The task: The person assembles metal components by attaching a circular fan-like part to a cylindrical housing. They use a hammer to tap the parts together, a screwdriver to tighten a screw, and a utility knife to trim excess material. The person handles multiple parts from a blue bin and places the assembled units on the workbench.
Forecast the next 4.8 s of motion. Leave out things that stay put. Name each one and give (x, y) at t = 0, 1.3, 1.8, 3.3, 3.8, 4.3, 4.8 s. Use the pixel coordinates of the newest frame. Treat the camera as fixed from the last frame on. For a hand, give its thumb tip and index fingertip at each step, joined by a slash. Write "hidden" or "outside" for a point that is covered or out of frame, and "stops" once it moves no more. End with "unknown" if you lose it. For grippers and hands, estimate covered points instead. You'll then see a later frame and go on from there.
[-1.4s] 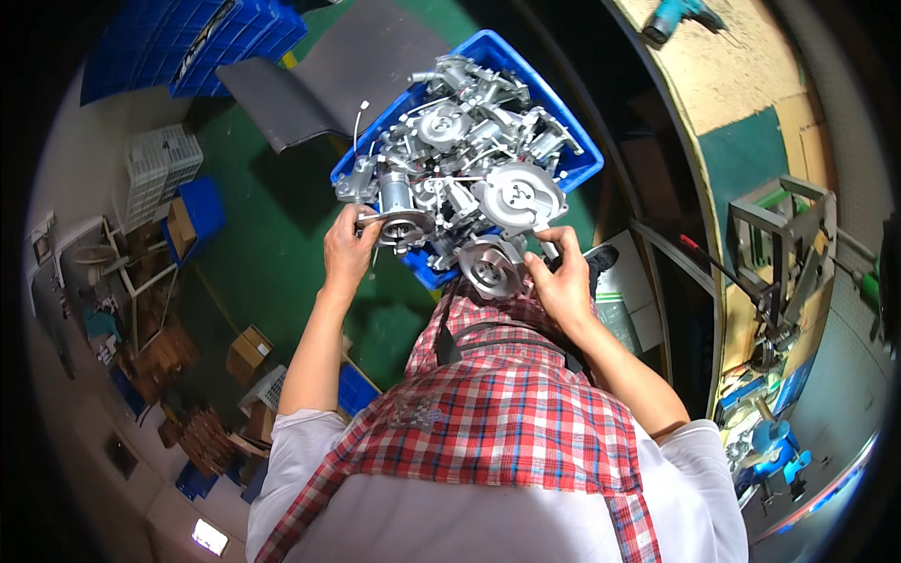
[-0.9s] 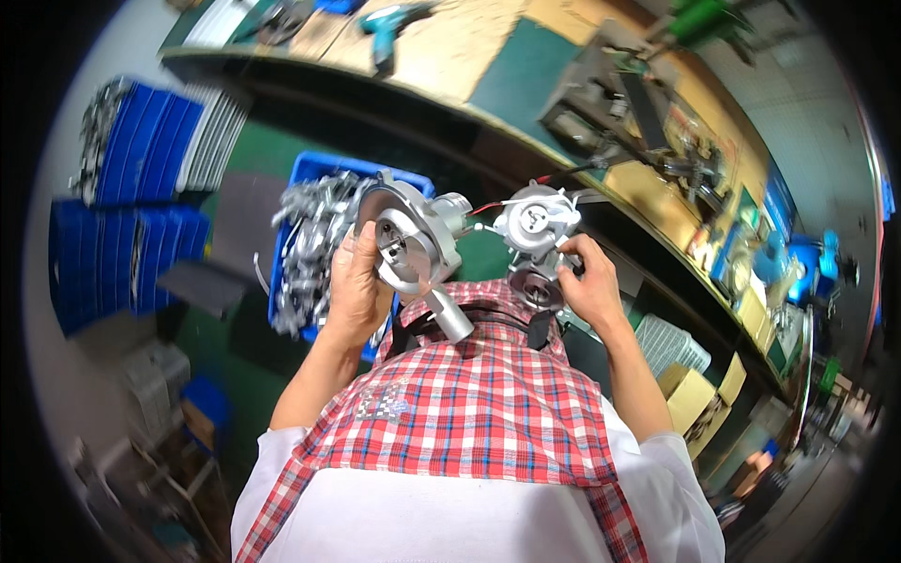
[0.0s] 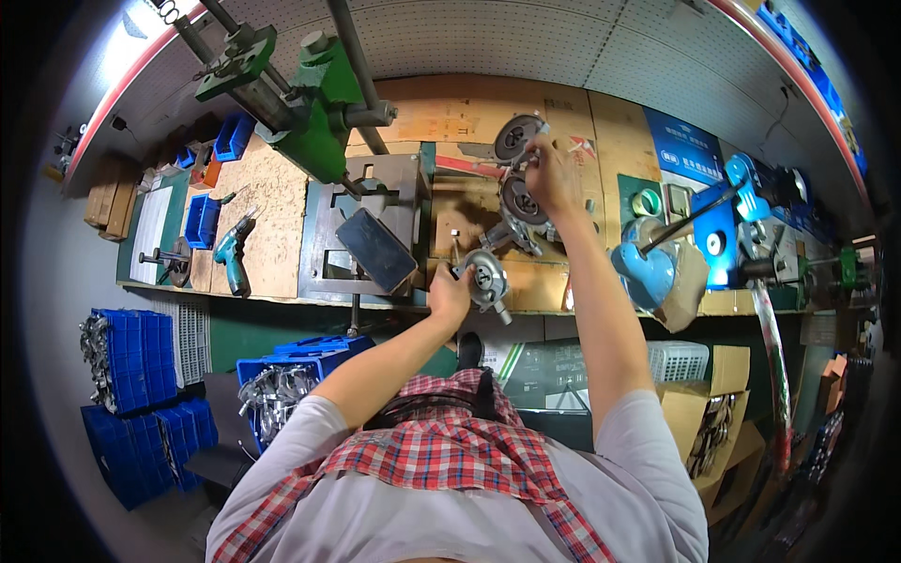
silver metal motor housing: (483, 279) (513, 243) stops
silver metal motor housing: hidden (309, 418) (306, 418) (469, 357) (567, 235) (555, 238) (555, 238)
silver metal motor housing with wire: (262, 483) (262, 483) (274, 478) (281, 447) (378, 383) (459, 338) (520, 352)
left hand: (472, 267)/(452, 272) (313, 441)/(314, 437) (293, 476)/(306, 484) (288, 446)/(284, 450) (354, 401)/(344, 404) (404, 362)/(392, 361) (451, 335)/(437, 332)
right hand: (538, 164)/(533, 147) (457, 360)/(449, 349) (331, 416)/(326, 414) (483, 352)/(491, 350) (570, 241)/(578, 244) (549, 324)/(553, 318) (514, 451)/(509, 456)

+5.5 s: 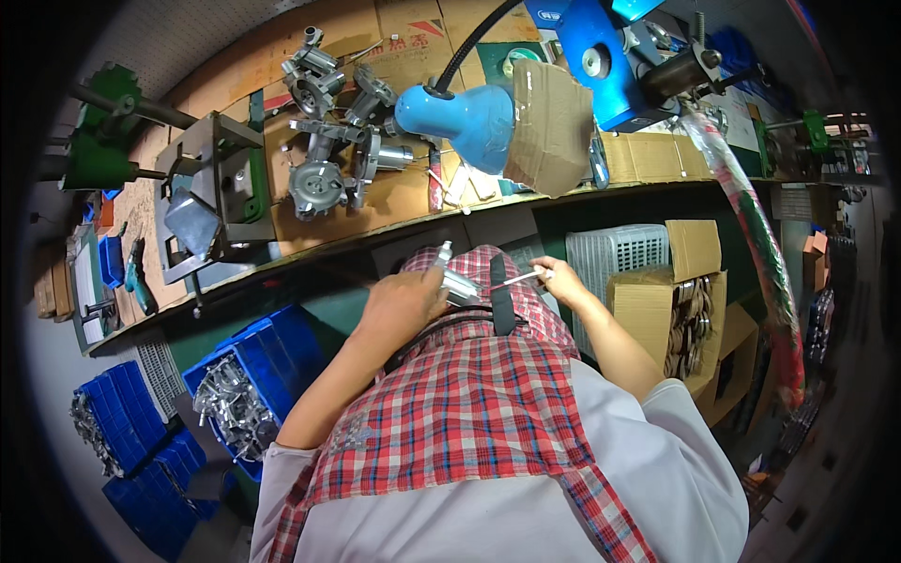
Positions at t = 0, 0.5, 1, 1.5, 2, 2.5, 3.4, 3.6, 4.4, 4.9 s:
silver metal motor housing with wire: (448, 284) (501, 263) (506, 264) (495, 240) (497, 249) (484, 261) (505, 249) (511, 230) stops
thin pale brush stick: hidden (597, 91) (597, 91) (597, 91) (597, 91) (597, 91) (624, 75) (624, 129) (546, 252) (606, 136)
left hand: (442, 295)/(429, 284) (499, 270)/(494, 261) (526, 279)/(521, 264) (506, 257)/(507, 247) (519, 269)/(515, 252) (502, 278)/(500, 255) (515, 271)/(515, 252) (520, 251)/(514, 233) (519, 239)/(513, 223) (517, 250)/(513, 229)
right hand: (535, 270)/(532, 267) (504, 282)/(499, 275) (527, 285)/(525, 260) (549, 276)/(543, 278) (587, 277)/(590, 278) (614, 104)/(617, 100) (615, 72)/(614, 68) (630, 127)/(631, 114) (568, 238)/(559, 227) (621, 116)/(619, 99)

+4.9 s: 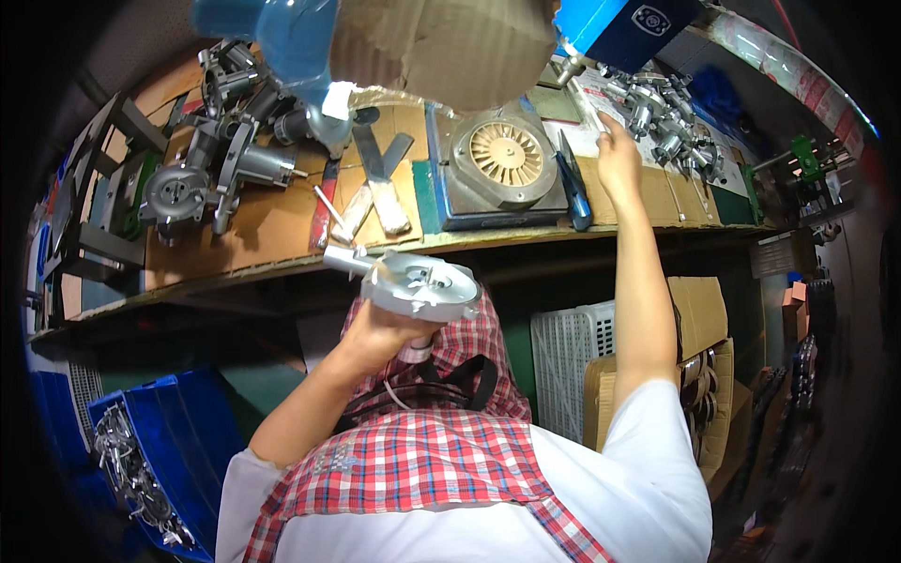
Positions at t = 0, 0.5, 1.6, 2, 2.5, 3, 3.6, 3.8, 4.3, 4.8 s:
silver metal motor housing with wire: (420, 289) (425, 284) (522, 151) (486, 154) (523, 134) (520, 133) (518, 133) (540, 137) (513, 154) (513, 154)
long tape-wrapped press lever: (802, 77) (802, 77) (802, 77) (802, 77) (802, 77) (802, 207) (740, 231) (782, 246) (743, 218) (694, 228)
left hand: (438, 325)/(435, 291) (414, 286)/(467, 278) (456, 183)/(439, 185) (438, 155)/(423, 155) (555, 162)/(519, 94) (544, 139)/(500, 97) (539, 139)/(497, 100) (560, 146)/(519, 106) (733, 435)/(785, 390) (687, 489)/(710, 444)
right hand: (601, 134)/(598, 113) (579, 118)/(587, 94) (520, 142)/(550, 119) (493, 131)/(525, 108) (568, 142)/(574, 99) (834, 430)/(864, 386) (727, 419)/(747, 360) (765, 442)/(777, 392) (729, 445)/(755, 361) (668, 435)/(670, 387)

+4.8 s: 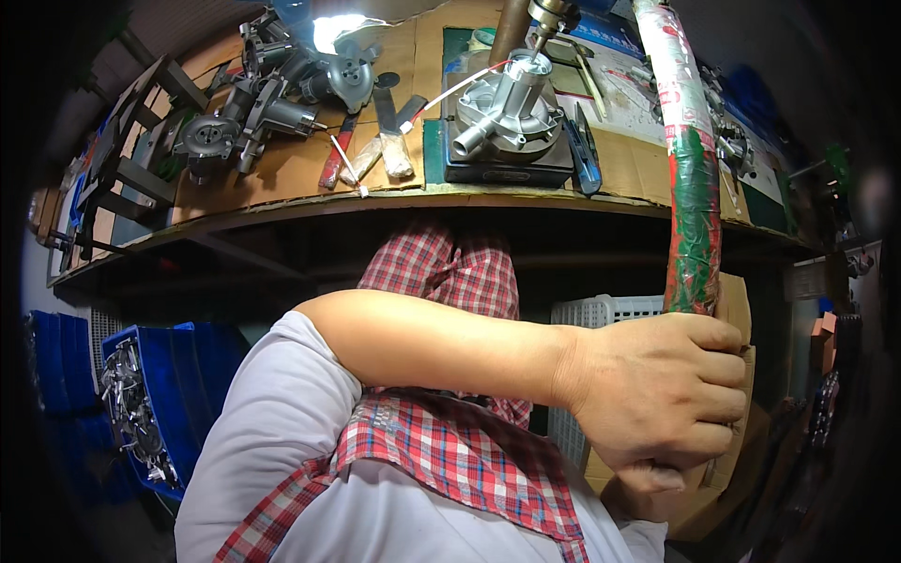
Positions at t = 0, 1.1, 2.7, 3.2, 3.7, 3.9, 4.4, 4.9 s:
silver metal motor housing with wire: (510, 107) (510, 107) (486, 292) (480, 295) stops
long tape-wrapped press lever: (691, 169) (804, 39) hidden hidden hidden hidden hidden hidden
left hand: (673, 488)/(709, 434) (457, 284)/(471, 241) (493, 314)/(491, 298) (493, 311)/(488, 294) (492, 307)/(487, 294) (494, 312)/(490, 299) (491, 315)/(487, 302) (488, 314)/(483, 296)

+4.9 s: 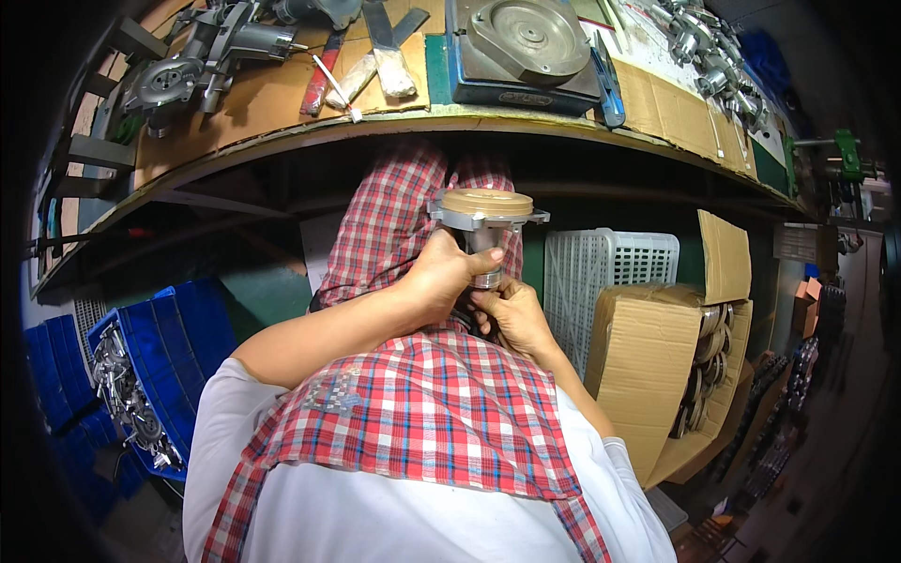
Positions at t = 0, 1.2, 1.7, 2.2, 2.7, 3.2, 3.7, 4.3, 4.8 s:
silver metal motor housing with wire: (484, 228) (364, 258) (367, 258) (368, 262) (364, 256) (372, 260) (385, 244) (450, 256) (449, 258)
tan circular fan impeller: (487, 201) (370, 233) (374, 235) (377, 239) (370, 233) (380, 238) (389, 221) (456, 235) (459, 233)
flat metal blade with taped handle: (387, 53) (449, 232) (446, 264) (450, 250) (433, 265) (447, 264) (422, 32) (425, 65) (425, 65)
blue and black utility knife: (607, 84) (607, 84) (607, 84) (607, 84) (607, 84) (607, 84) (607, 84) (606, 63) (554, 240)
left hand: (504, 252)/(495, 231) (395, 268)/(392, 248) (398, 270)/(395, 251) (399, 279)/(395, 263) (396, 267)/(393, 249) (400, 276)/(398, 255) (407, 264)/(403, 237) (463, 275)/(455, 264) (401, 202)/(396, 201)
right hand: (470, 295)/(473, 292) (481, 281)/(476, 221) (494, 287)/(479, 260) (483, 271)/(475, 248) (468, 302)/(454, 263) (487, 286)/(467, 260) (428, 88)/(429, 53) (596, 73)/(607, 80) (565, 280)/(565, 249)

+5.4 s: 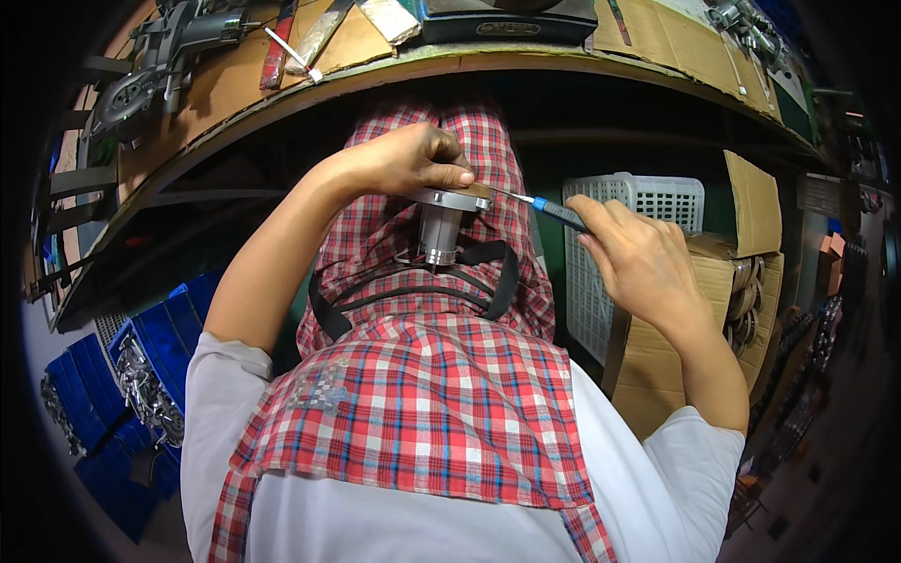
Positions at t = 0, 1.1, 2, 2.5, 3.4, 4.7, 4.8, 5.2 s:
blue and black utility knife: (559, 213) (514, 215) (512, 218) (511, 219) (510, 216) (512, 217) (510, 217) (626, 169)
left hand: (473, 182)/(458, 180) (447, 193)/(457, 177) (412, 179)/(420, 169) (435, 198)/(451, 181) (452, 196)/(456, 185) (430, 184)/(435, 175) (410, 177)/(418, 169) (367, 159)/(366, 176)
right hand: (590, 236)/(582, 204) (546, 236)/(551, 214) (543, 239)/(547, 215) (543, 236)/(549, 215) (541, 235)/(547, 214) (545, 238)/(545, 215) (548, 238)/(546, 215) (663, 215)/(659, 178)

